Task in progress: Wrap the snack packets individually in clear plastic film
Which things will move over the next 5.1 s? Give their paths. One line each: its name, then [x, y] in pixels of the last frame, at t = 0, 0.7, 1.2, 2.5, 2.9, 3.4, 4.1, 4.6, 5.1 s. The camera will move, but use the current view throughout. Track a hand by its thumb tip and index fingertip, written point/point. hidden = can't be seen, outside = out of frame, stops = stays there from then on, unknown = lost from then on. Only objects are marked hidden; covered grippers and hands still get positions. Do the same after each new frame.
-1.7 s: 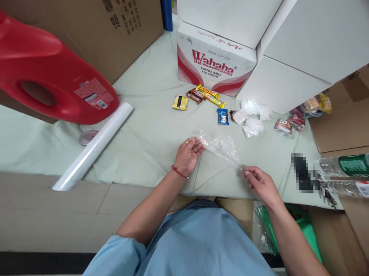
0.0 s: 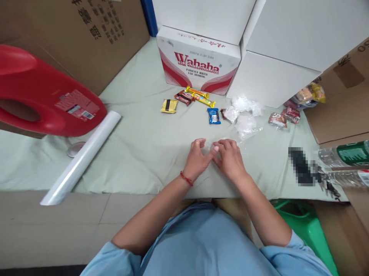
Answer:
clear plastic film sheet: [226, 146] [222, 154] [212, 155] [200, 153] [192, 151] [185, 152] stops
brown snack packet: [184, 97] [184, 97] [184, 97] [184, 97] [184, 97] [180, 95] [165, 100] [175, 108] [201, 122]
square yellow snack packet: [170, 107] [170, 107] [170, 107] [170, 107] [170, 107] [170, 107] [164, 109] [174, 115] [194, 123]
left hand: [217, 148]/[206, 142] [198, 136]/[198, 139] [194, 148]/[193, 139] [193, 147]/[196, 136] [186, 146]/[185, 134] stops
right hand: [213, 154]/[211, 144] [200, 187]/[194, 178] [223, 149]/[230, 139] [215, 179]/[211, 165] [241, 171]/[236, 164] [179, 97]/[185, 93] [161, 110]/[170, 102] [175, 120]/[176, 107] [199, 129]/[194, 114]

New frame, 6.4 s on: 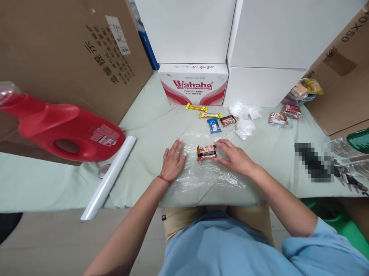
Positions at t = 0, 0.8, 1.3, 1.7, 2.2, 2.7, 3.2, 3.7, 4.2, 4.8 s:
clear plastic film sheet: [208, 163] [203, 151] [203, 148] [205, 145] [205, 145] [198, 151] [196, 153] [200, 151] [210, 150] [196, 151]
brown snack packet: [207, 153] [207, 153] [207, 153] [207, 151] [209, 153] [206, 153] [201, 153] [201, 152] [204, 150] [197, 154]
left hand: [186, 155]/[184, 142] [179, 161]/[181, 165] [167, 165]/[168, 161] [205, 158]/[208, 150] [205, 160]/[209, 151] [204, 160]/[208, 151] [173, 156]/[178, 152] [195, 152]/[193, 150] [211, 162]/[213, 151] [208, 166]/[210, 154]
right hand: [216, 161]/[213, 147] [225, 149]/[226, 152] [219, 143]/[223, 144] [229, 139]/[230, 141] [205, 136]/[205, 132] [207, 147]/[206, 147] [206, 160]/[198, 155] [204, 157]/[199, 159] [221, 151]/[219, 144] [201, 147]/[200, 144]

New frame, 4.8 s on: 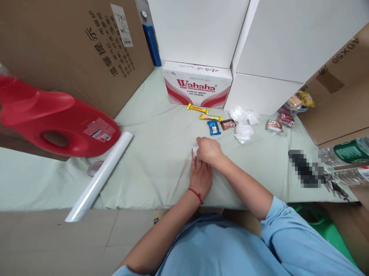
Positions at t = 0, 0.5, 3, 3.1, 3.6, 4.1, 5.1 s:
clear plastic film sheet: [196, 152] [192, 157] [275, 133] [272, 132] [275, 130] stops
clear plastic film sheet: hidden hidden hidden hidden hidden [250, 122] [226, 141]
crumpled plastic film wad: [244, 133] [244, 133] [244, 133] [244, 133] [243, 133] [231, 127] [231, 127]
left hand: [206, 167]/[209, 156] [191, 170]/[189, 160] [177, 178]/[175, 175] [177, 177]/[176, 174] [174, 177]/[176, 175] [173, 178]/[175, 177] [226, 147]/[226, 143]
right hand: [202, 148]/[200, 145] [197, 152]/[193, 151] [266, 122]/[269, 116] [266, 118]/[267, 115] [245, 132]/[246, 132] [252, 122]/[252, 125] [228, 139]/[227, 142]

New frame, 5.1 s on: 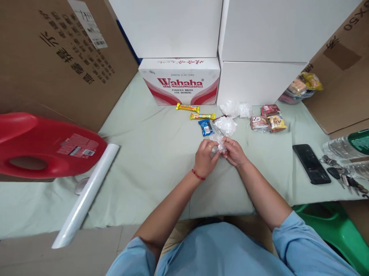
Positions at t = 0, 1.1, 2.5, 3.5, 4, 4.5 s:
clear plastic film sheet: [219, 143] [213, 144] [209, 143] [211, 142] [215, 142] [204, 148]
left hand: [220, 150]/[219, 145] [212, 151]/[214, 155] [196, 138]/[194, 143] [192, 146]/[187, 135] [192, 136]/[190, 141] [183, 133]/[185, 140]
right hand: [221, 142]/[221, 144] [218, 142]/[219, 146] [221, 144]/[224, 146] [232, 134]/[234, 134] [239, 129]/[239, 128] [218, 161]/[211, 162]

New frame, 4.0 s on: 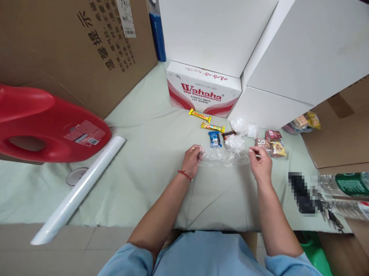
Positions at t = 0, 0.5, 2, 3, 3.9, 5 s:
clear plastic film sheet: [224, 156] [214, 161] [224, 174] [213, 180] [208, 178] [194, 179]
left hand: [204, 147]/[200, 151] [196, 142]/[195, 149] [230, 181]/[218, 171] [212, 182]/[203, 162] [189, 167]/[188, 158] [168, 181]/[184, 162]
right hand: [249, 150]/[248, 148] [225, 177]/[218, 176] [225, 177]/[219, 174] [227, 167]/[225, 168] [232, 164]/[231, 167] [216, 204]/[206, 191]

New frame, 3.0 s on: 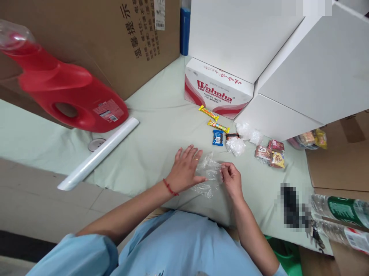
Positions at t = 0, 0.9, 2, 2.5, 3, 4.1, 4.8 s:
clear plastic film sheet: [208, 175] [204, 172] [190, 170] [191, 174] stops
long yellow snack bar: [208, 113] [208, 113] [208, 113] [208, 113] [208, 113] [205, 110] [191, 172]
long yellow snack bar: [218, 126] [218, 126] [218, 126] [218, 126] [218, 126] [207, 107] [192, 169]
left hand: [205, 175]/[202, 156] [188, 157]/[189, 149] [168, 166]/[185, 153] [171, 159]/[181, 145] [179, 168]/[182, 155] stops
right hand: [222, 165]/[221, 166] [228, 164]/[227, 167] [205, 195]/[199, 182] [221, 194]/[213, 189] [203, 187]/[203, 172] [211, 115]/[213, 112] [199, 179]/[199, 175]

